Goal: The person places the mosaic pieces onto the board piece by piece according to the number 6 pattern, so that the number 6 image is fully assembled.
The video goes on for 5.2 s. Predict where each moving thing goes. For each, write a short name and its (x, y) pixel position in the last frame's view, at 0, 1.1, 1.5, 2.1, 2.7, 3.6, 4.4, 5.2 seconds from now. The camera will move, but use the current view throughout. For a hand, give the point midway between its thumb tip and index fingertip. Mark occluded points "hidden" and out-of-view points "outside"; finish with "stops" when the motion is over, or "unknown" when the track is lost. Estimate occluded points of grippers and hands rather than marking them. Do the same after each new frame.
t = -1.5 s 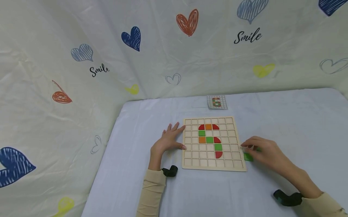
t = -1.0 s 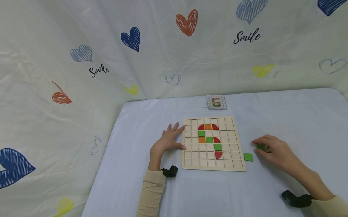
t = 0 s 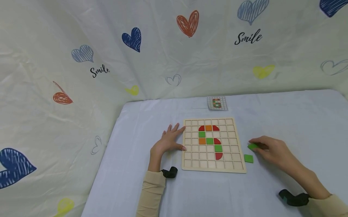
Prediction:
green square mosaic tile: (252, 146) (230, 148) (222, 150) (215, 154) (211, 156) stops
right hand: (257, 147) (236, 149) (228, 152) (220, 156) (217, 158) (234, 156) (250, 158) (250, 157)

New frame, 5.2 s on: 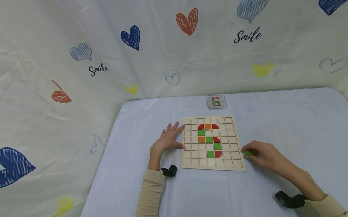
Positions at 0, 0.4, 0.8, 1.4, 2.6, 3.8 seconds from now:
red quarter-circle mosaic tile: (268, 155) (268, 155) (268, 155) (270, 154) (240, 144) (202, 153)
right hand: (249, 156) (258, 153) (273, 155) (272, 157) (242, 148) (204, 151)

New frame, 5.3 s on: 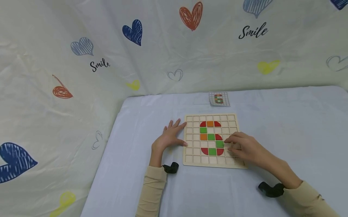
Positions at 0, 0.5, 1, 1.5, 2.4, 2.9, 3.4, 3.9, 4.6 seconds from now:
green square mosaic tile: (251, 153) (251, 153) (251, 152) (251, 149) (241, 144) (231, 142) (220, 144) (207, 143) (204, 144)
right hand: (232, 148) (251, 150) (253, 154) (253, 152) (245, 146) (235, 144) (224, 145) (211, 145) (209, 146)

